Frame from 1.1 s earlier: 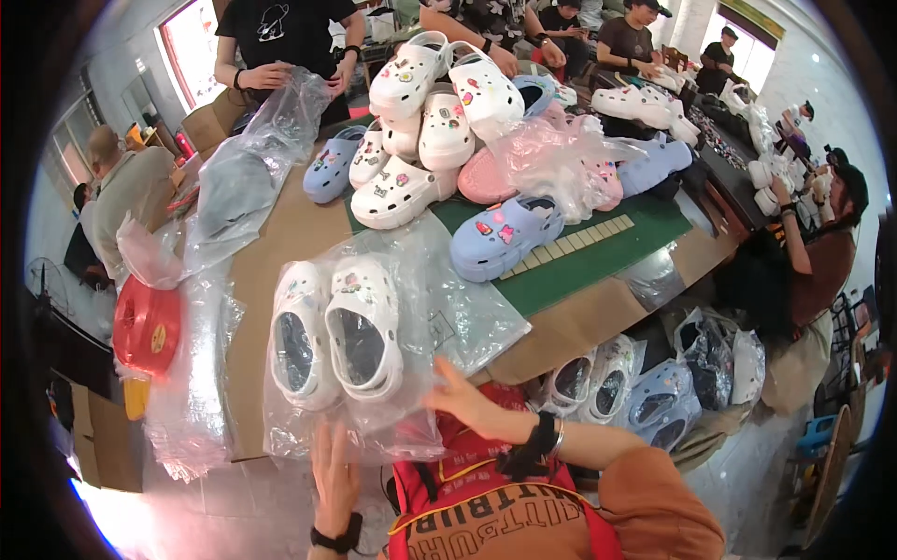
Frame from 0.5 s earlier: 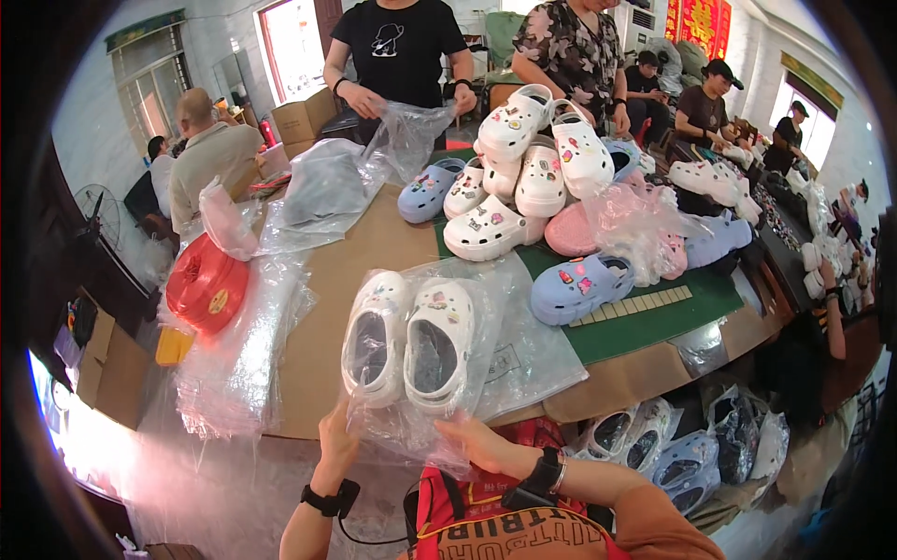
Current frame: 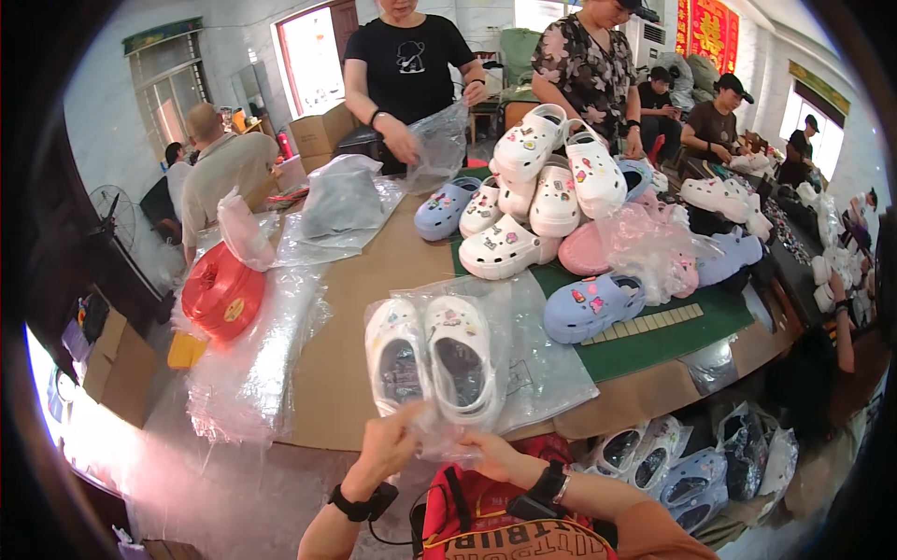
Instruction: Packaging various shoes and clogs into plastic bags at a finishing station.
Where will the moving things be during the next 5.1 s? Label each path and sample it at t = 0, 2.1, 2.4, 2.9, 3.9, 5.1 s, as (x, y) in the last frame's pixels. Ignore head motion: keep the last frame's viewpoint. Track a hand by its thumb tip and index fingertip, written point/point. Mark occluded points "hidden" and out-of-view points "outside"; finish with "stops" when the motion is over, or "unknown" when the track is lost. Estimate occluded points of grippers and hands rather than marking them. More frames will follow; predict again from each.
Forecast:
bagged pair of white clogs: (432, 364) (747, 437) (756, 459) stops
clear plastic bag: (650, 248) (650, 248) (650, 248) (667, 260) (485, 371) (526, 391)
left hand: (410, 425)/(417, 413) (540, 446)/(556, 441) (563, 407)/(580, 399) (639, 283)/(642, 271) (452, 452)/(470, 439) (479, 370)/(476, 358)
right hand: (460, 438)/(447, 436) (736, 471)/(738, 467) (740, 473)/(720, 461) (691, 326)/(690, 311) (571, 341)/(567, 323) (595, 346)/(586, 333)

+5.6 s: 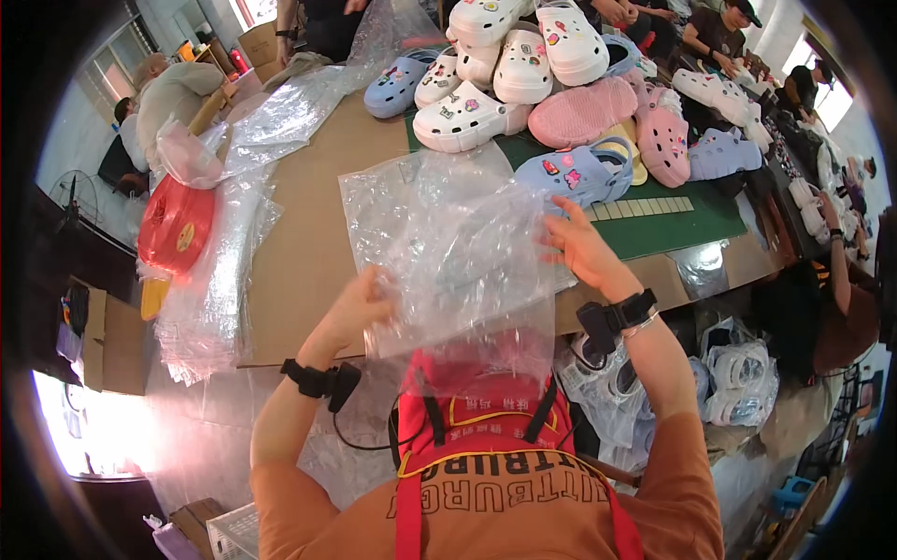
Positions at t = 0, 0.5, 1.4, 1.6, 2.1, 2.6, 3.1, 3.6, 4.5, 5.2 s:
clear plastic bag: (469, 287) (460, 319) (472, 314) (439, 288) (447, 248) (469, 235) (465, 244) (467, 265) (487, 257) (550, 253)
blue clog with green and pink charms: (621, 55) (621, 55) (621, 55) (621, 55) (621, 55) (621, 55) (621, 55) (621, 55) (602, 53) (593, 108)
left hand: (391, 295)/(390, 275) (448, 234)/(448, 213) (440, 239)/(434, 226) (415, 188)/(411, 178) (483, 152)/(486, 127) (521, 2)/outside outside (591, 159)/(588, 148) (595, 73)/(594, 67) (600, 83)/(608, 75)
right hand: (557, 218)/(552, 201) (533, 243)/(516, 213) (520, 320)/(530, 224) (533, 358)/(507, 310) (528, 296)/(512, 265) (538, 319)/(537, 291) (537, 322)/(535, 298) (540, 311)/(539, 287) (537, 317)/(536, 279) (622, 185)/(612, 178)

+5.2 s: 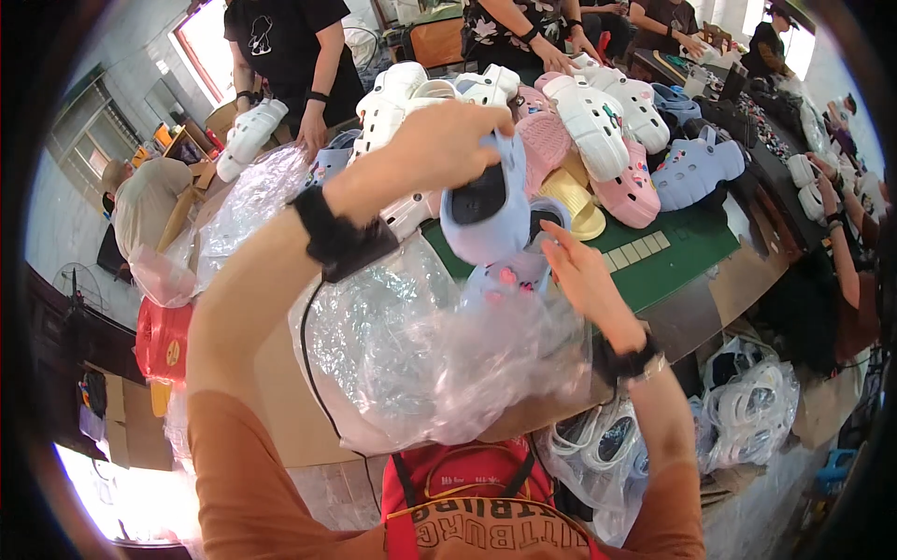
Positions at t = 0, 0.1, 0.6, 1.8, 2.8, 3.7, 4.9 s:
clear plastic bag: (484, 357) (486, 356) (510, 381) (512, 440) (508, 444) (507, 441) (501, 429)
blue clog with red and pink charms: (513, 273) (536, 250) (531, 258) (476, 336) (489, 365) (486, 364) (425, 373)
blue clog with green and pink charms: (486, 196) (483, 215) (434, 329) (396, 355) (372, 322) stops
frosted white plastic bag: hidden hidden hidden (480, 283) hidden (525, 261) (507, 197)
left hand: (497, 152)/(510, 134) (481, 201)/(493, 177) (436, 266)/(448, 238) (399, 298)/(399, 289) (523, 322)/(518, 313) (514, 235)/(517, 245) (480, 234)/(473, 186)
right hand: (560, 263)/(550, 253) (549, 253)/(547, 239) (546, 253)/(559, 251) (519, 284)/(519, 277) (530, 311)/(530, 304) (509, 324)/(539, 253) (557, 253)/(568, 222)

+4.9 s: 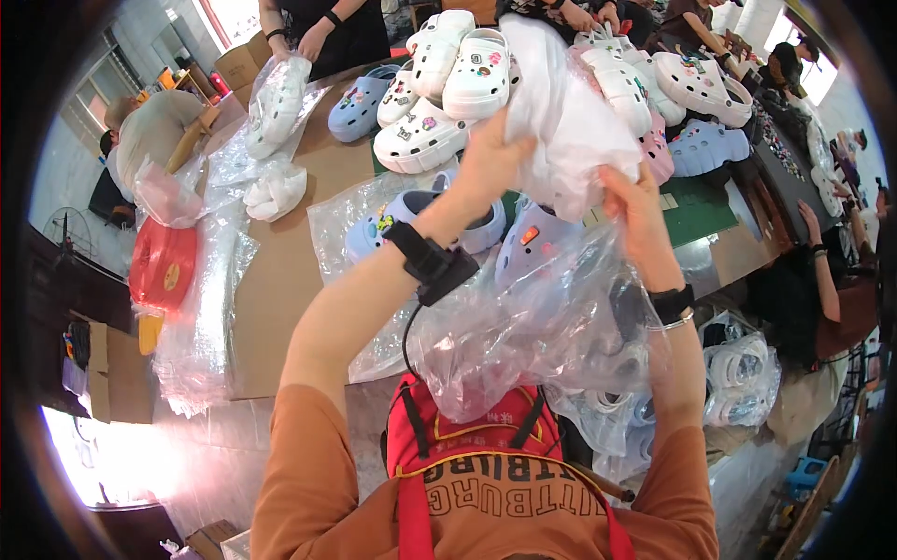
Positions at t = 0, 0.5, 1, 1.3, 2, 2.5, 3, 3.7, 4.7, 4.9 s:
clear plastic bag: (540, 336) (562, 359) (540, 389) (533, 418) (440, 409) (451, 386) (470, 364) (466, 401) (472, 435) (463, 440)
frosted white plastic bag: (568, 119) (482, 158) (449, 287) (404, 334) (296, 326) (303, 280) (326, 245) (344, 294) (352, 356) (361, 351)
left hand: (543, 144)/(535, 108) (327, 71)/(329, 58) (316, 267)/(333, 223) (407, 401)/(416, 376) (210, 305)/(223, 287) (217, 290)/(212, 267) (250, 269)/(261, 260) (253, 284)/(234, 257) (361, 287)/(350, 264) (361, 292)/(356, 271)
right hand: (603, 171)/(609, 152) (645, 223)/(653, 174) (555, 246)/(538, 260) (511, 273)/(492, 254) (410, 299)/(408, 288) (455, 207)/(457, 216) (512, 167)/(490, 150) (443, 315)/(441, 310) (440, 390)/(445, 390) (449, 387)/(456, 387)

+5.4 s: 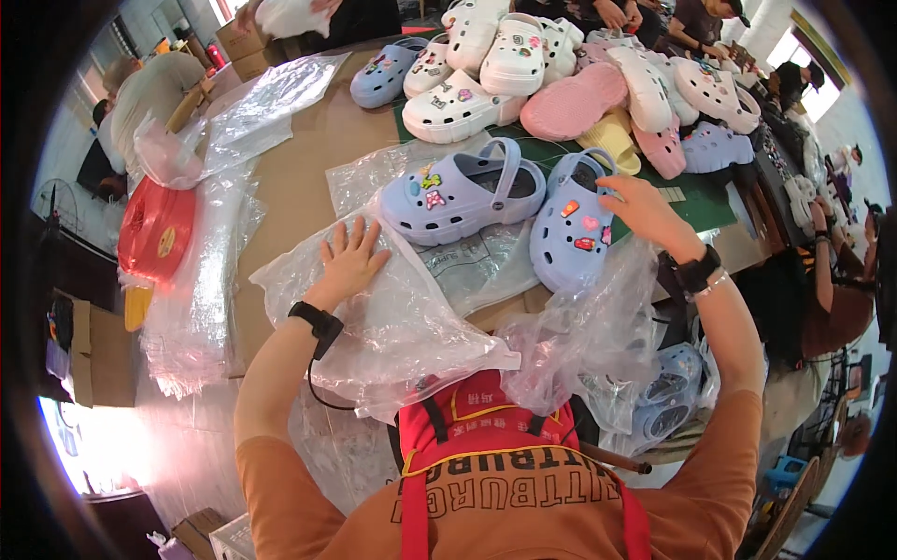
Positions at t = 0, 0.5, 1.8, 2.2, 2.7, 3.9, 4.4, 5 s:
clear plastic bag: (586, 339) (579, 351) (522, 205) (532, 232) (523, 284) (700, 246) (558, 257) (357, 417)
blue clog with red and pink charms: (573, 224) (556, 257) (446, 96) (434, 137) stops
blue clog with green and pink charms: (461, 196) (461, 196) (461, 196) (461, 196) (420, 185) (708, 101) outside (338, 220)
frosted white plastic bag: (381, 319) (367, 314) (361, 309) (361, 312) (360, 304) (447, 254) (421, 247) (421, 247)
left hand: (385, 256)/(372, 225) (378, 259)/(370, 226) (380, 256)/(366, 237) (379, 259)/(366, 238) (362, 241)/(357, 228) (491, 177)/(494, 154) (488, 279)/(481, 219) (280, 259)/(338, 225)
right hand: (603, 202)/(602, 187) (564, 228)/(553, 185) (475, 57)/(466, 53) (512, 104)/(491, 80) (497, 152)/(505, 160) (838, 101)/(820, 88) (774, 60)/(695, 9) (393, 232)/(392, 228)

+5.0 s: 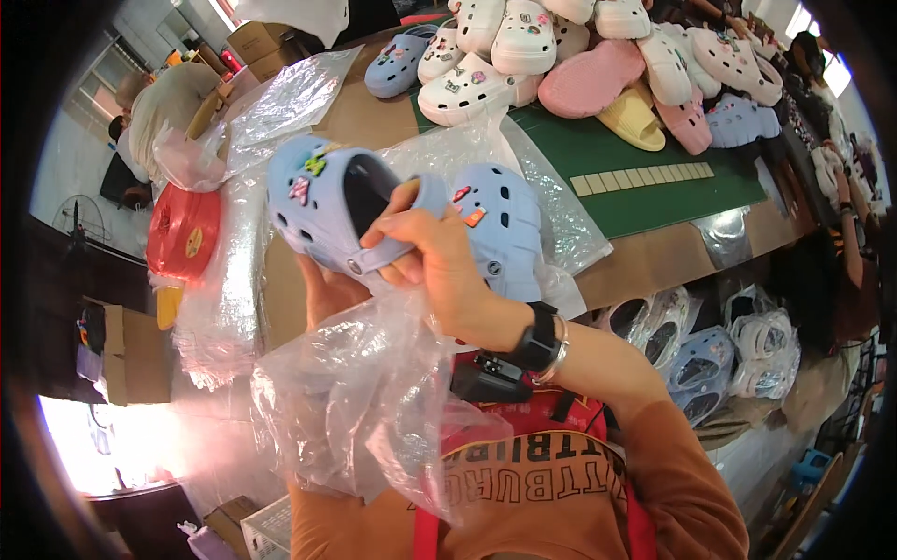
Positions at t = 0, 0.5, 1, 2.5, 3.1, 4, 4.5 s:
clear plastic bag: (371, 399) (431, 382) (446, 394) (468, 393) (500, 372) (574, 167) (596, 76)
blue clog with red and pink charms: (498, 231) (485, 242) (498, 246) (513, 249) (512, 237) (393, 137) (383, 256)
blue clog with green and pink charms: (350, 207) (365, 222) (321, 246) (407, 242) (425, 231) (343, 204) (332, 217)
left hand: (303, 248)/(359, 212) (319, 227)/(362, 204) (320, 243)/(355, 230) (418, 243)/(403, 237) (489, 252)/(444, 245) (320, 132)/(335, 133) (346, 237)/(337, 226)
right hand: (404, 216)/(405, 213) (512, 331)/(503, 300) (533, 329)/(537, 298) (547, 305)/(554, 262) (630, 259)/(607, 220) unknown

